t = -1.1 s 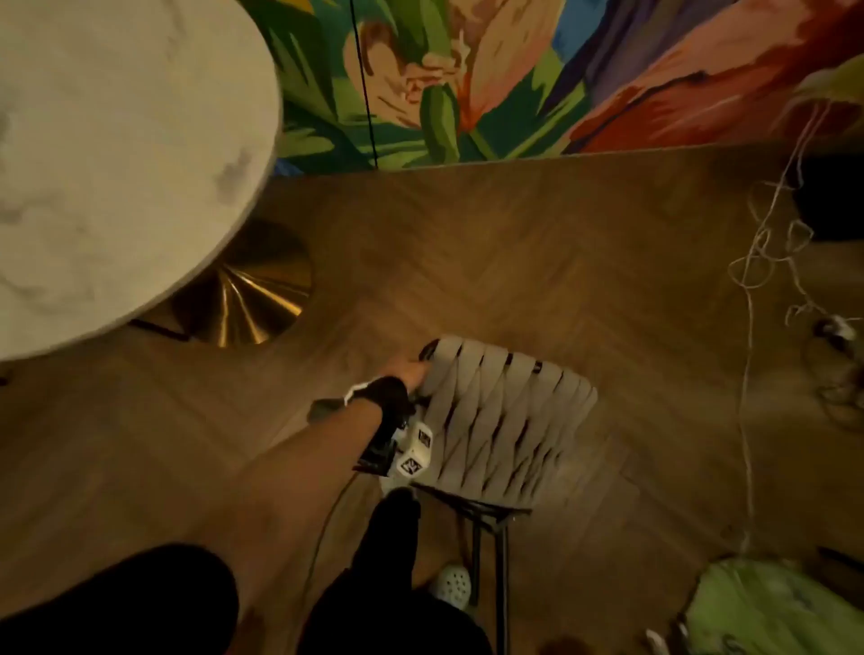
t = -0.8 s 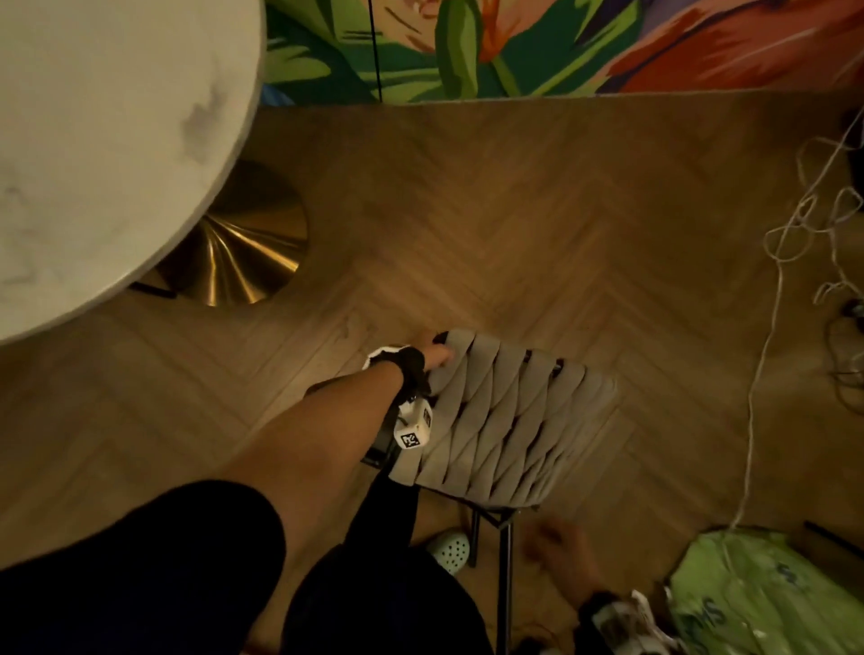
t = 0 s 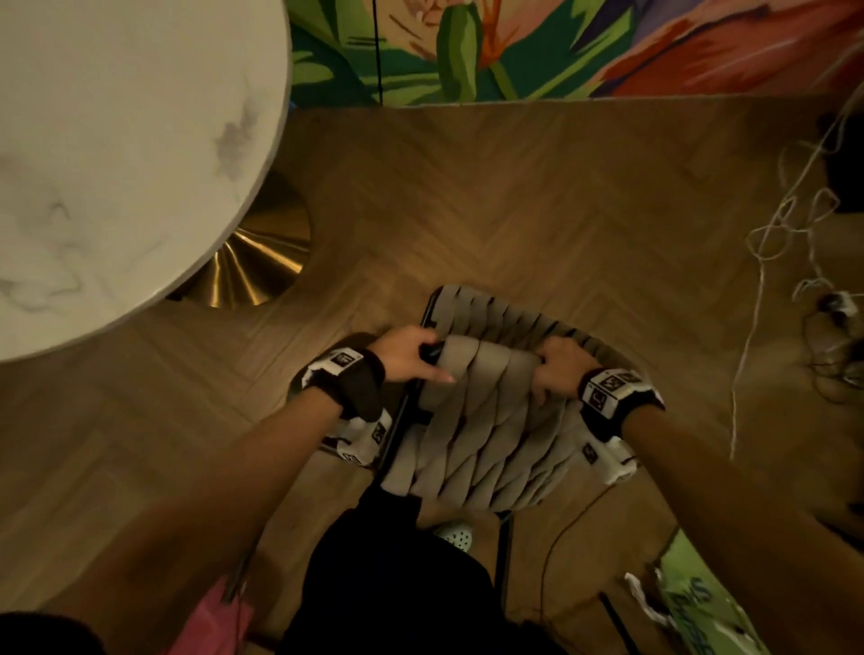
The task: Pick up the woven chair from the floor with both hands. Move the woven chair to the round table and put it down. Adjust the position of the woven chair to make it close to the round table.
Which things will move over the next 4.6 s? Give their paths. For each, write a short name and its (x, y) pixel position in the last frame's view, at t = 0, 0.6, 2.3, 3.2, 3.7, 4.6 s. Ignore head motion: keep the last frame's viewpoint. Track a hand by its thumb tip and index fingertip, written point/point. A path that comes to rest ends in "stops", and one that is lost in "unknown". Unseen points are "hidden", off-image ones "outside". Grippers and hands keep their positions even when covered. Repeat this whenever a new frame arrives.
grey woven chair: (483, 412) (529, 265) (489, 291) (478, 112) (478, 110) (453, 165)
left hand: (459, 381)/(444, 355) (441, 400)/(432, 383) (392, 424)/(398, 430) (377, 317)/(387, 324) (428, 217)/(425, 212) (404, 302)/(392, 288)
right hand: (537, 402)/(543, 391) (541, 399)/(543, 387) (602, 405)/(595, 401) (597, 230)/(608, 198) (611, 273)/(601, 285) (587, 238)/(581, 242)

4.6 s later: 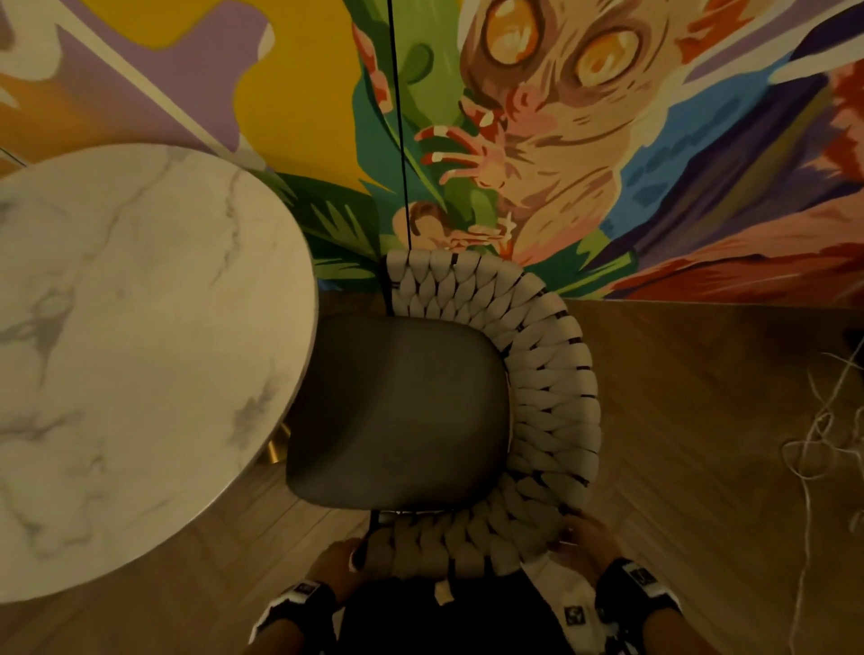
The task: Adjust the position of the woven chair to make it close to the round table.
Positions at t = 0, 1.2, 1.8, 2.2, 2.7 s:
grey woven chair: (445, 412) (429, 374) (425, 363) (422, 362) (417, 361)
left hand: (370, 575)/(365, 546) (356, 532)/(358, 498) (355, 489)/(359, 487) (339, 515)/(345, 486) (327, 510)/(342, 481)
right hand: (560, 522)/(558, 516) (526, 468)/(524, 468) (504, 443)/(500, 443) (504, 447)/(505, 445) (497, 458)/(491, 457)

